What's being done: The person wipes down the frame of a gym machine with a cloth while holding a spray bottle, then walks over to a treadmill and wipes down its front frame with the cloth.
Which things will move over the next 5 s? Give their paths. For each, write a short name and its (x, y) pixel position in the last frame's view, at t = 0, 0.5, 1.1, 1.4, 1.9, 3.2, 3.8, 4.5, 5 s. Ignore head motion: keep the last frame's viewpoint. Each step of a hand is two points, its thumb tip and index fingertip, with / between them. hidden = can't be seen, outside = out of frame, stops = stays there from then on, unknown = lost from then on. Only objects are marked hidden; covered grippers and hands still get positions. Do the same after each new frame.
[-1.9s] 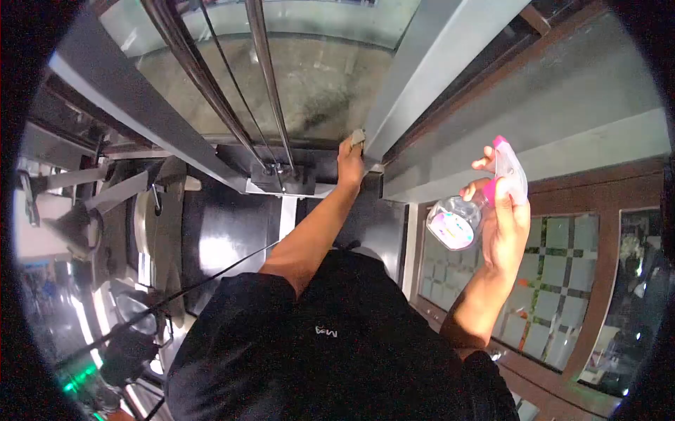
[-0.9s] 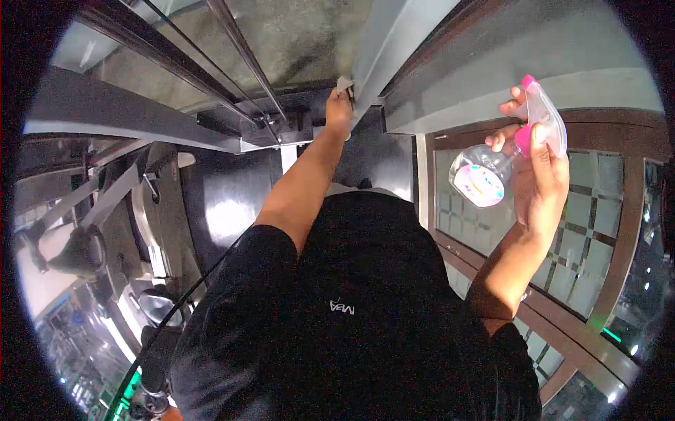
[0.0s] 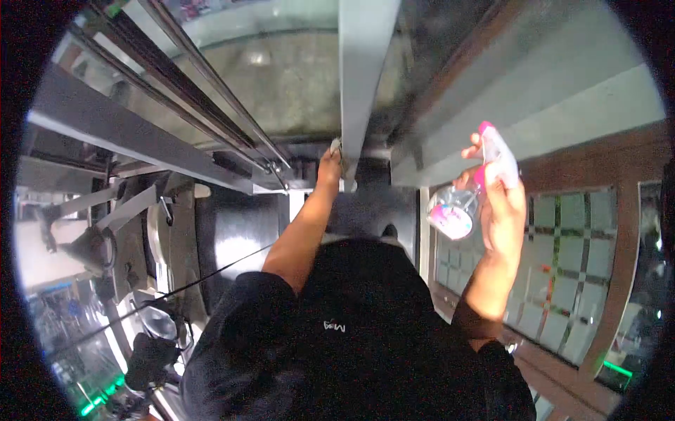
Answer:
beige cleaning cloth: (335, 147) (321, 138) (259, 181) (255, 162) hidden hidden hidden outside (347, 134)
clear spray bottle with pink nozzle: (469, 194) (514, 189) (546, 122) (561, 87) (566, 62) (568, 67) (561, 63) (547, 67) (528, 67)
left hand: (337, 149)/(343, 145) (318, 135)/(310, 120) (234, 191)/(252, 143) (211, 189)/(208, 134) unknown
right hand: (490, 163)/(482, 131) (523, 167)/(508, 136) (568, 95)/(516, 40) (581, 61)/(520, 3) (581, 39)/outside (583, 46)/(532, 1) (577, 42)/outside (567, 41)/outside (550, 36)/outside

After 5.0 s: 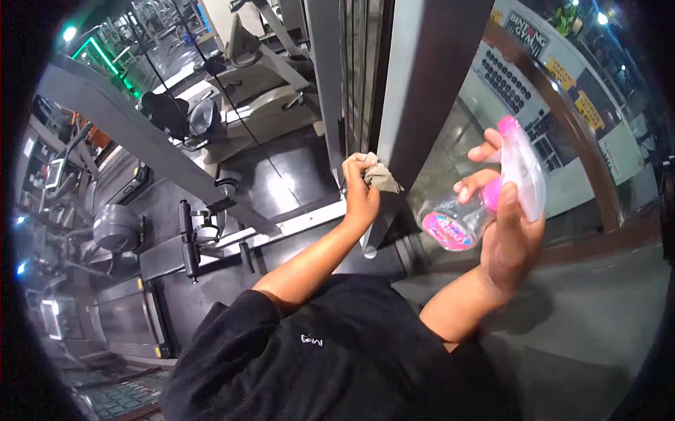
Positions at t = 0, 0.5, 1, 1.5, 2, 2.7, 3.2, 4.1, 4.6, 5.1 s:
beige cleaning cloth: (380, 176) (393, 134) (383, 181) (376, 211) (378, 201) (375, 196) outside hidden hidden hidden
clear spray bottle with pink nozzle: (477, 204) (475, 201) (469, 190) (451, 210) (439, 231) (464, 230) (453, 240) (460, 243) (466, 239) (467, 238)
left hand: (374, 176)/(370, 158) (386, 143)/(379, 123) (377, 180)/(371, 160) (374, 212)/(368, 200) (377, 204)/(366, 189) (378, 199)/(366, 180) outside unknown
right hand: (514, 184)/(500, 132) (515, 175)/(502, 131) (507, 158)/(491, 129) (481, 173)/(469, 156) (470, 200)/(471, 172) (483, 205)/(483, 182) (463, 219)/(466, 185) (473, 221)/(471, 192) (479, 219)/(478, 189) (480, 219)/(478, 189)

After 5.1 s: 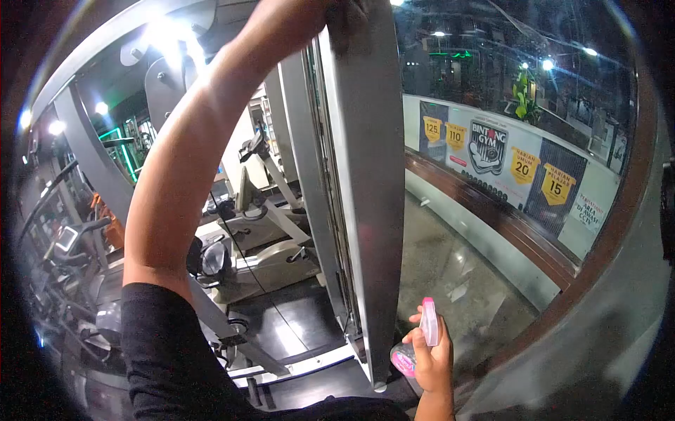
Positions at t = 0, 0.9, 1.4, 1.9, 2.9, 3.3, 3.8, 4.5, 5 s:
beige cleaning cloth: (346, 19) (354, 57) (375, 255) (376, 186) (384, 289) (370, 242) (376, 312) (388, 302) (397, 295)
clear spray bottle with pink nozzle: (415, 343) (412, 341) (413, 340) (412, 339) (412, 339) (413, 338) (419, 340) (428, 361) (422, 370)
left hand: (340, 2)/outside (348, 45)/(368, 34) (363, 281)/(377, 272) (367, 171)/(391, 159) (377, 293)/(385, 286) (371, 231)/(383, 220) (369, 332)/(377, 326) (378, 334)/(384, 326) (387, 309)/(397, 305)
right hand: (418, 328)/(421, 309) (414, 327)/(419, 308) (417, 326)/(419, 306) (415, 326)/(420, 306) (417, 324)/(420, 306) (420, 323)/(424, 305) (428, 320)/(431, 305) (438, 346)/(445, 333) (433, 356)/(441, 344)

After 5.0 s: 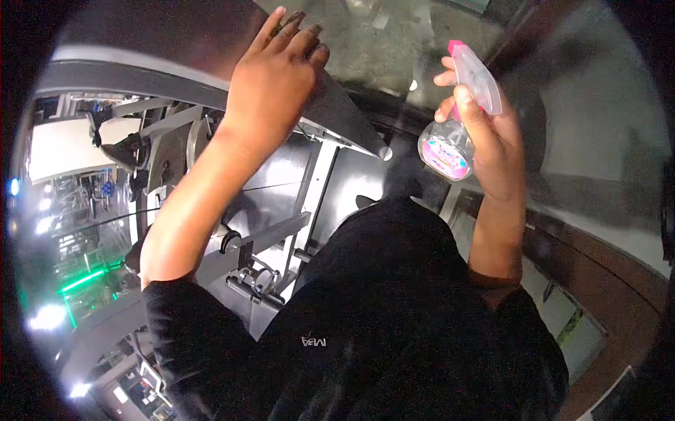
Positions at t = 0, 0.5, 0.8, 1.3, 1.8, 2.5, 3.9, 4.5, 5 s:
beige cleaning cloth: (304, 42) (323, 67) (332, 80) hidden hidden (365, 140) outside outside hidden
clear spray bottle with pink nozzle: (456, 122) (453, 147) (455, 146) (460, 166) (439, 153) (422, 151) (403, 98) (421, 114) (439, 135)
left hand: (310, 71)/(319, 55) (363, 140)/(363, 124) (342, 107)/(331, 103) (371, 143)/(368, 127) (367, 125)/(363, 107) (358, 121)/(360, 107) unknown
right hand: (458, 87)/(448, 62) (451, 119)/(445, 92) (453, 118)/(445, 94) (462, 134)/(453, 111) (435, 123)/(432, 104) (414, 125)/(415, 101) (387, 73)/(359, 42) (405, 93)/(387, 59) (430, 112)/(416, 75)

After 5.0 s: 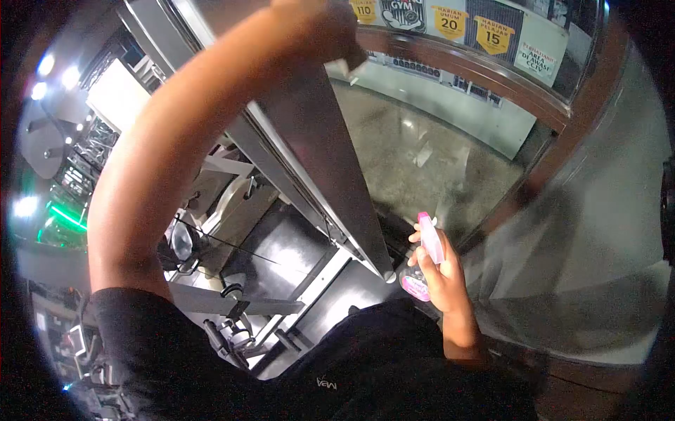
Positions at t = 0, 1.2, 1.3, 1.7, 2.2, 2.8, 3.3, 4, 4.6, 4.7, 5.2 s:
beige cleaning cloth: (351, 59) hidden hidden (414, 249) (369, 281) (249, 335) (222, 407) outside outside outside outside
clear spray bottle with pink nozzle: (421, 264) (433, 265) (434, 267) (433, 264) (405, 266) (253, 324) (201, 375) (196, 413) outside outside outside
left hand: (341, 69)/(324, 55) (389, 215)/(386, 206) (389, 222)/(386, 213) (408, 244)/(404, 234) (355, 273)/(369, 273) (250, 341)/(256, 331) (222, 409)/(221, 399) outside outside outside outside
right hand: (419, 250)/(419, 227) (430, 254)/(433, 235) (430, 256)/(434, 236) (429, 256)/(433, 237) (401, 258)/(395, 242) (243, 316)/(243, 313) (195, 376)/(194, 375) (193, 417)/(190, 418) outside outside outside

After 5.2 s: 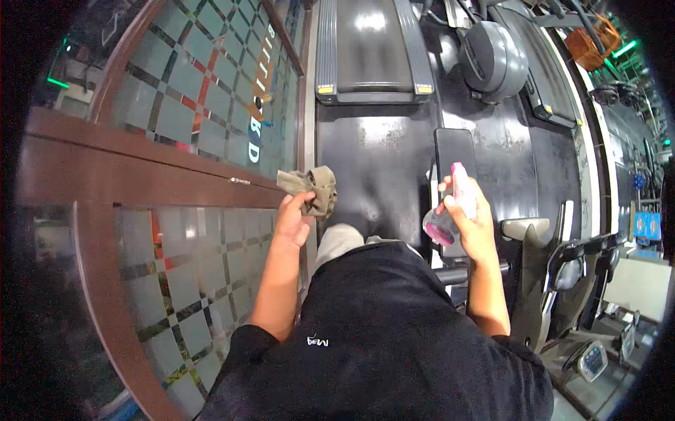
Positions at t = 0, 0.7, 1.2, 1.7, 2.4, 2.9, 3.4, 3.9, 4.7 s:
beige cleaning cloth: (313, 189) (321, 36) outside outside outside outside outside outside outside
clear spray bottle with pink nozzle: (447, 210) (415, 33) outside outside outside outside outside outside outside
left hand: (311, 192)/(312, 184) (320, 35)/(320, 35) outside outside outside outside outside outside outside
right hand: (447, 198)/(448, 179) (414, 24)/(415, 22) outside outside outside outside outside outside outside

